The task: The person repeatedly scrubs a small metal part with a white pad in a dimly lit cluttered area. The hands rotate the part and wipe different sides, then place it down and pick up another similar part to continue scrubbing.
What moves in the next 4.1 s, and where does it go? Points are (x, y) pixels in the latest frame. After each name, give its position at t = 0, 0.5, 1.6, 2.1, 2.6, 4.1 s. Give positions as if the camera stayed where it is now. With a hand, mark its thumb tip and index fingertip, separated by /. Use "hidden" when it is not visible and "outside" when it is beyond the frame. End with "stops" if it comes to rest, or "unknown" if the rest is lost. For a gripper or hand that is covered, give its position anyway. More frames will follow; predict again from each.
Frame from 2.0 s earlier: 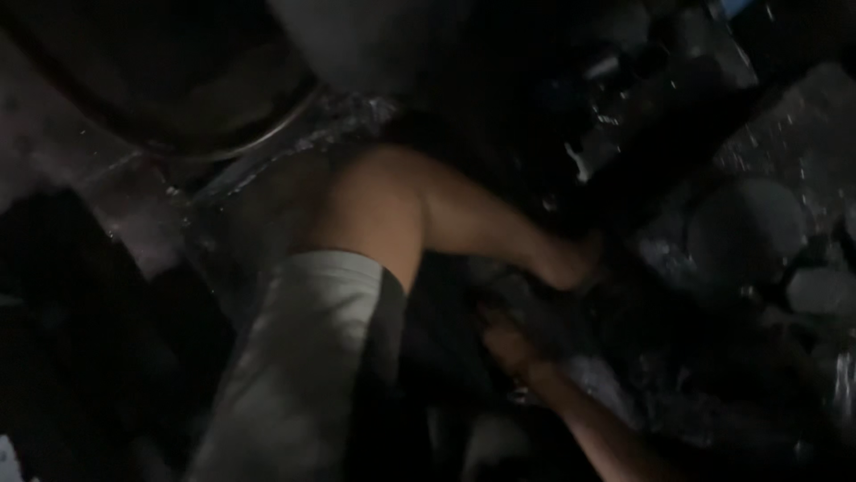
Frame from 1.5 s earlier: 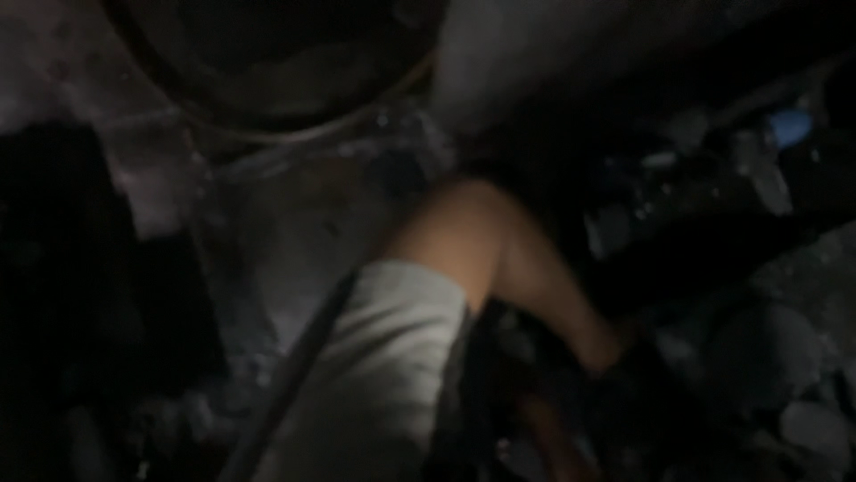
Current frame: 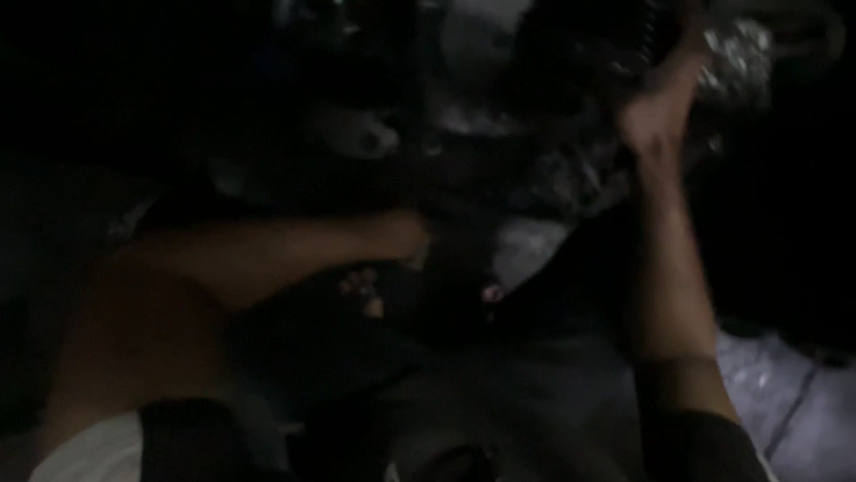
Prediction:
dark finned metal cylinder part: (609, 40) (569, 71) outside outside outside outside
left hand: (423, 246)/(421, 238) (442, 192)/(440, 190) outside outside outside outside
right hand: (607, 73)/(669, 4) (569, 75)/(609, 34) outside outside outside outside

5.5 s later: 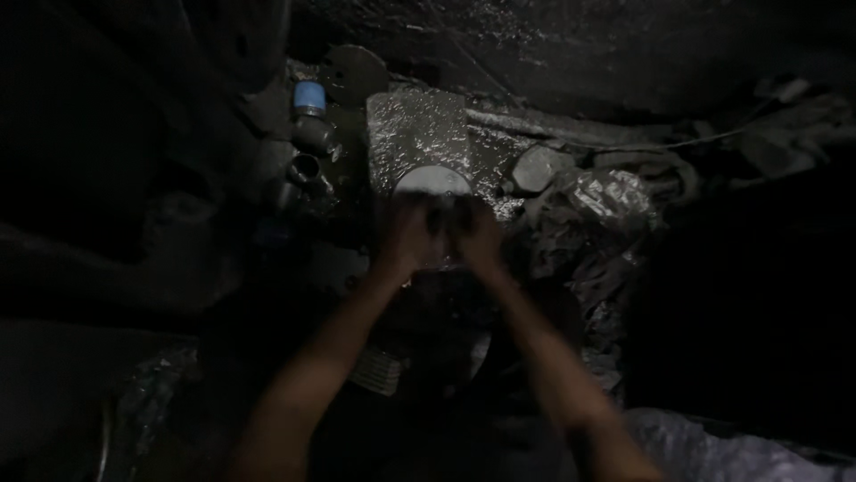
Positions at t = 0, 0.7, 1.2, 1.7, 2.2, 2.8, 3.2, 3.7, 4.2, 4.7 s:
dark finned metal cylinder part: (443, 225) (440, 155) (441, 163) (447, 179) (446, 171) (431, 147) (451, 182) (445, 194) stops
left hand: (445, 223)/(439, 215) (436, 149)/(431, 132) (439, 145)/(432, 134) (449, 179)/(438, 160) (438, 161)/(427, 145) (439, 138)/(425, 119) (445, 165)/(445, 147) (432, 177)/(434, 161) (432, 182)/(430, 167) (426, 170)/(426, 166)
right hand: (449, 211)/(458, 196) (445, 154)/(453, 139) (445, 155)/(455, 143) (454, 172)/(464, 157) (449, 160)/(460, 142) (440, 140)/(443, 129) (455, 170)/(468, 147) (450, 181)/(460, 166) (453, 188)/(454, 170) (441, 186)/(453, 167)

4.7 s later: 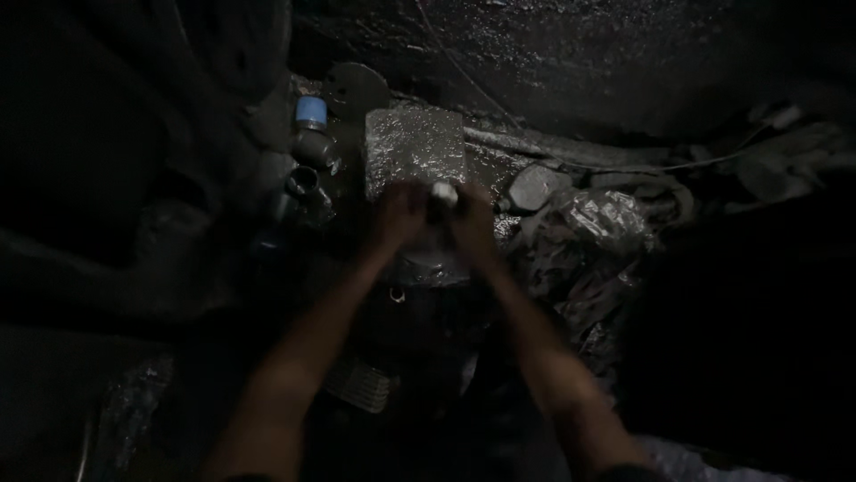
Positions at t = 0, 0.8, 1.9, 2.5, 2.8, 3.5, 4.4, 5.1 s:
dark finned metal cylinder part: (439, 210) (418, 240) (426, 256) (427, 230) (428, 195) (426, 239) (430, 198) (422, 243)
left hand: (424, 184)/(425, 180) (414, 235)/(416, 219) (412, 237)/(427, 223) (416, 209)/(425, 204) (418, 175)/(423, 165) (417, 208)/(415, 197) (420, 177)/(423, 167) (409, 230)/(427, 215)
right hand: (438, 200)/(451, 182) (423, 233)/(432, 212) (431, 240)/(445, 229) (431, 220)/(441, 208) (431, 186)/(441, 180) (429, 226)/(445, 218) (438, 187)/(447, 173) (429, 231)/(441, 215)

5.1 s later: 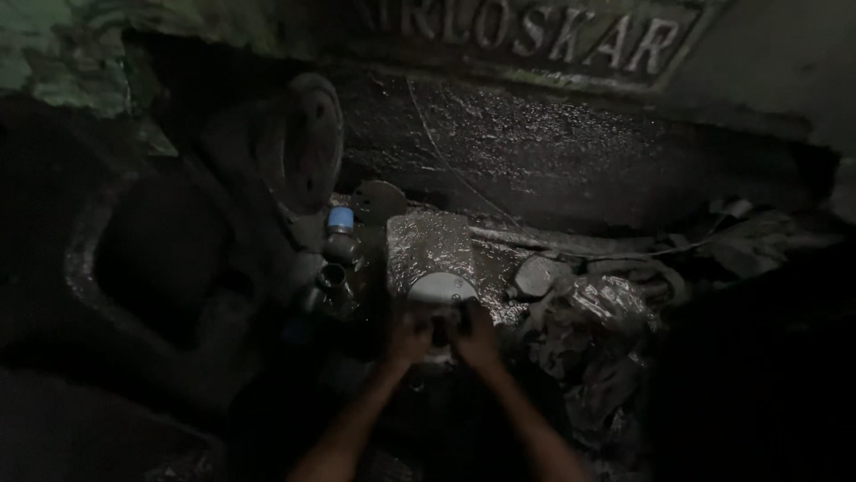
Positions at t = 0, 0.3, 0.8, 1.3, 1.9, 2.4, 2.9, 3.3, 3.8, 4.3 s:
dark finned metal cylinder part: (440, 329) (443, 276) (438, 262) (432, 261) (430, 281) (433, 275) (438, 272) (440, 269) (440, 280) (442, 299)
left hand: (428, 317)/(443, 303) (438, 262)/(443, 248) (432, 245)/(428, 237) (425, 250)/(434, 242) (422, 263)/(429, 254) (428, 262)/(428, 252) (430, 256)/(426, 242) (433, 254)/(432, 248) (437, 253)/(439, 241) (441, 280)/(433, 266)
right hand: (446, 318)/(456, 303) (447, 265)/(452, 253) (440, 254)/(440, 244) (436, 255)/(435, 242) (434, 269)/(435, 255) (441, 266)/(441, 256) (440, 257)/(448, 238) (442, 259)/(448, 242) (446, 279)/(458, 262) (447, 290)/(454, 280)

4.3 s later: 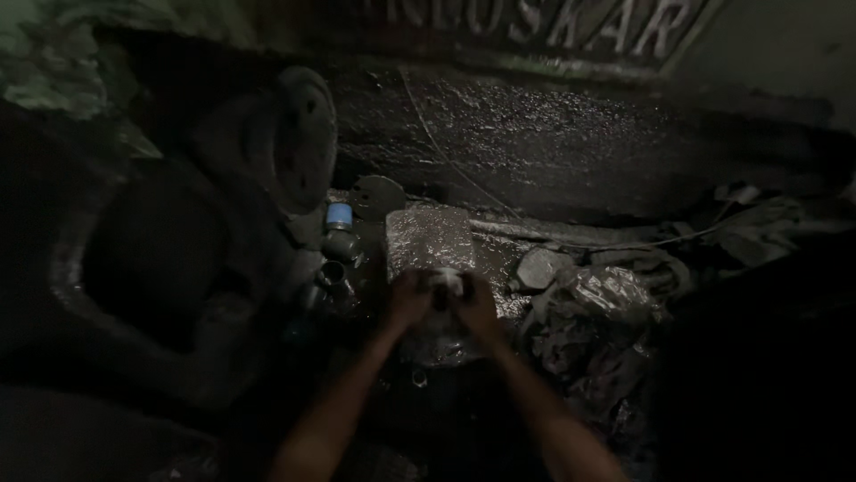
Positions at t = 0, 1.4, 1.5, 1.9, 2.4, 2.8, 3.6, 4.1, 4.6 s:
dark finned metal cylinder part: (443, 293) (450, 260) (453, 289) (449, 252) (446, 274) (445, 336) (443, 257) (439, 261) (447, 285)
left hand: (441, 275)/(433, 260) (453, 249)/(453, 232) (453, 280)/(453, 263) (448, 247)/(449, 228) (447, 263)/(450, 245) (444, 325)/(445, 304) (441, 251)/(442, 224) (444, 251)/(427, 223) (449, 279)/(446, 262)
right hand: (448, 284)/(455, 274) (455, 245)/(452, 228) (461, 272)/(458, 254) (456, 243)/(445, 227) (452, 254)/(451, 237) (453, 315)/(450, 289) (450, 246)/(446, 233) (457, 255)/(462, 219) (453, 270)/(454, 254)

